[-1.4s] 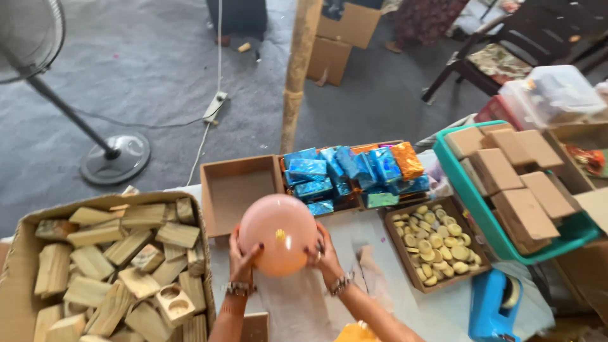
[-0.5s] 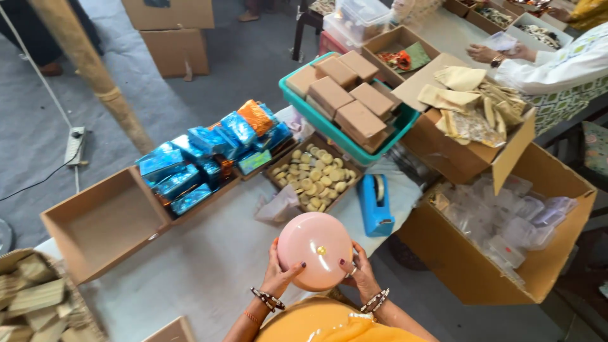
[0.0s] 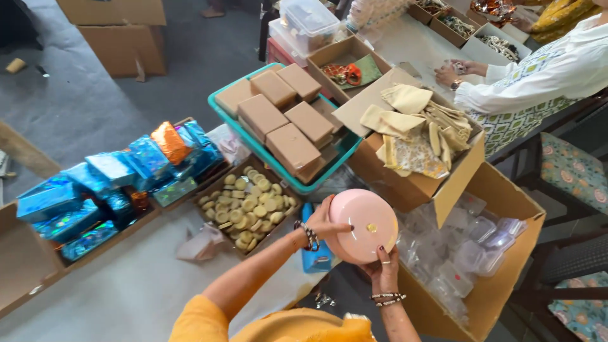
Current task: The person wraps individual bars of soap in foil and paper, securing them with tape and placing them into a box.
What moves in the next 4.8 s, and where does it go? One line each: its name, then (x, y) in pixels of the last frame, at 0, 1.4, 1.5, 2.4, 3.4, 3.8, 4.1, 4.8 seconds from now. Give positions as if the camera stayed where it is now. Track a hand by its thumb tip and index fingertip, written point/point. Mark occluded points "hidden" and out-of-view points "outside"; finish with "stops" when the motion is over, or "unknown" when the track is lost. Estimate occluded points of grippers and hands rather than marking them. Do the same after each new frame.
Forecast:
round pink container: (362, 226) (355, 206) (354, 206) (359, 210) (355, 206) (348, 203) stops
blue tape dispenser: (315, 247) (315, 247) (315, 247) (319, 235) (315, 222) (310, 232) (307, 234) (306, 241)
left hand: (350, 227)/(331, 193) (353, 185)/(347, 191) (351, 186)/(344, 191) (327, 219)/(313, 212) (332, 242)/(297, 216) (326, 252)/(291, 224) (322, 256)/(288, 229) (290, 258)/(272, 252)
right hand: (382, 247)/(386, 236) (373, 210)/(378, 214) (374, 210)/(375, 213) (377, 206)/(386, 198) (371, 199)/(381, 195) (364, 192)/(368, 184) (358, 188)/(360, 179) (360, 197)/(372, 189)

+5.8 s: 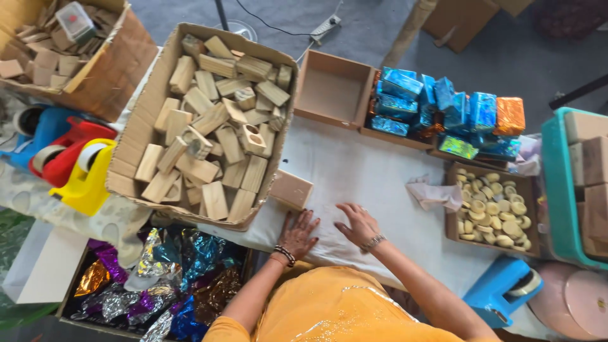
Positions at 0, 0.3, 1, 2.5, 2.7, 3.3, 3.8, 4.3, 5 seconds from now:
small brown rectangular box: (290, 190) (285, 190) (337, 209) (268, 181) (346, 188) outside outside outside outside
pale pink cloth: (434, 196) (434, 196) (434, 196) (434, 196) (434, 196) (434, 196) (434, 196) (421, 200) (375, 203)
left hand: (316, 238)/(317, 218) (315, 240)/(315, 220) (311, 242)/(314, 227) (251, 183)/(256, 177) (335, 191)/(330, 177) (343, 229)/(341, 205) (339, 226)/(340, 202) (339, 228)/(338, 205) (348, 207)/(349, 193)
right hand: (336, 224)/(338, 206) (292, 211)/(299, 176) (348, 218)/(350, 215) (397, 221)/(403, 203) (387, 209)/(386, 198) outside outside (423, 207)/(424, 190) (389, 217)/(387, 201)

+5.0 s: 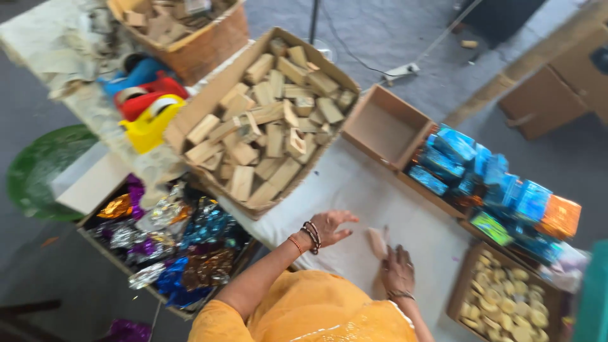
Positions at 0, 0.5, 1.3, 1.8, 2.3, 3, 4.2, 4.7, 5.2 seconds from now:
pale pink cloth: (378, 242) (385, 240) (379, 241) (377, 244) (345, 220) (388, 277) (382, 223) (392, 242) (391, 236)
wooden block with round holes: (249, 126) (249, 126) (241, 126) (243, 119) (351, 195) (377, 247) (362, 248) (366, 257) (346, 230)
left hand: (349, 232)/(355, 219) (180, 175)/(149, 160) (229, 124)/(227, 108) (245, 124)/(238, 111) (338, 204)/(344, 184) (381, 241)/(385, 229) (371, 220)/(384, 227) (370, 237)/(380, 251) (354, 216)/(358, 227)
right hand: (386, 260)/(390, 245) (389, 258)/(395, 244) (383, 257)/(389, 245) (380, 263)/(386, 252) (370, 208)/(353, 206) (411, 265)/(391, 255) (372, 245)/(379, 240) (403, 240)/(395, 242) (377, 274)/(381, 258)

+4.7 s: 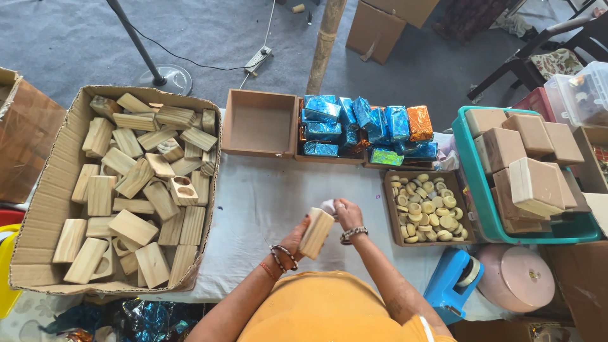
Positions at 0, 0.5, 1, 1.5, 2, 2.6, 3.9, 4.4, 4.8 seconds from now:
pale pink cloth: (329, 206) (321, 205) (311, 203) (318, 194) (336, 202) hidden (344, 185) (305, 192) (322, 192)
wooden block with round holes: (316, 233) (287, 223) (304, 222) (303, 225) (312, 228) (313, 232) (323, 209) (301, 217) (319, 223)
left hand: (306, 217)/(322, 222) (283, 209)/(293, 215) (298, 209)/(314, 210) (301, 204)/(320, 204) (313, 220)/(318, 216) (307, 208)/(320, 208) (318, 212)/(306, 201) (293, 195)/(299, 187) (314, 206)/(318, 198)
right hand: (335, 200)/(331, 206) (334, 240)/(329, 225) (304, 222)/(300, 210) (315, 210)/(314, 195) (334, 197)/(328, 199) (310, 202)/(308, 203) (338, 186)/(334, 181) (307, 223)/(300, 204) (337, 187)/(329, 189)

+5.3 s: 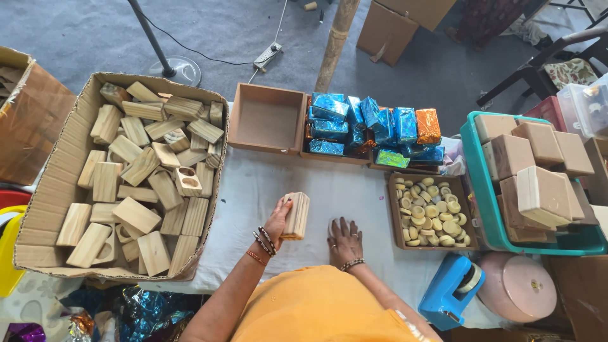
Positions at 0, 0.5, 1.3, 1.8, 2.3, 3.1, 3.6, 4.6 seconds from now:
pale pink cloth: (321, 202) (315, 212) (319, 224) (322, 231) (336, 196) hidden hidden (345, 194)
wooden block with round holes: (295, 216) (303, 216) (309, 209) (313, 205) (327, 225) (324, 223) (318, 229) (322, 224)
left hand: (288, 200)/(293, 194) (300, 200)/(306, 195) (323, 209)/(324, 195) (301, 194)/(291, 193) (332, 216)/(327, 203) (318, 204)/(326, 202) (316, 205)/(325, 201) (323, 224)/(322, 211)
right hand: (330, 239)/(334, 219) (314, 217)/(318, 214) (313, 207)/(308, 201) (329, 209)/(328, 197) (346, 197)/(339, 185) (332, 184)/(325, 192) (321, 198)/(316, 195) (342, 191)/(333, 193)

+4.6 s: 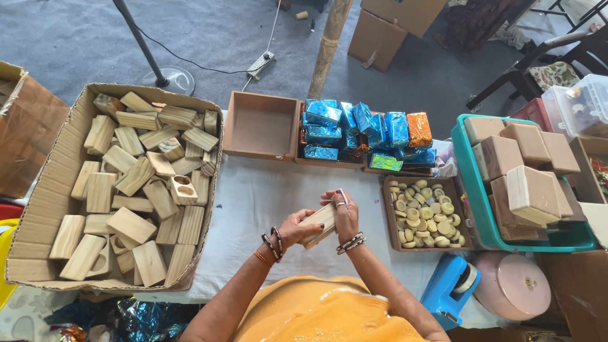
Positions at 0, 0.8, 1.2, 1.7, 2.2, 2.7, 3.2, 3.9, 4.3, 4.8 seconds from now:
pale pink cloth: (340, 196) (308, 215) (319, 204) (331, 193) (345, 194) (335, 201) (319, 192) (341, 197) (343, 196) (314, 192)
wooden block with round holes: (318, 225) (312, 223) (308, 222) (317, 222) (319, 210) (317, 222) (316, 224) (316, 208) (322, 216) (306, 218)
left hand: (319, 226)/(318, 213) (304, 202)/(313, 193) (305, 204)/(308, 196) (313, 205)/(314, 195) (318, 211)/(299, 200) (316, 204)/(319, 199) (313, 200)/(322, 194) (318, 207)/(301, 195) (326, 222)/(321, 205) (306, 197)/(314, 193)
right hand: (337, 193)/(328, 194) (301, 210)/(295, 204) (318, 205)/(313, 199) (335, 187)/(325, 191) (336, 189)/(334, 188) (333, 196)/(333, 180) (320, 195)/(327, 173) (338, 191)/(334, 190) (339, 187)/(332, 192) (309, 224)/(302, 210)

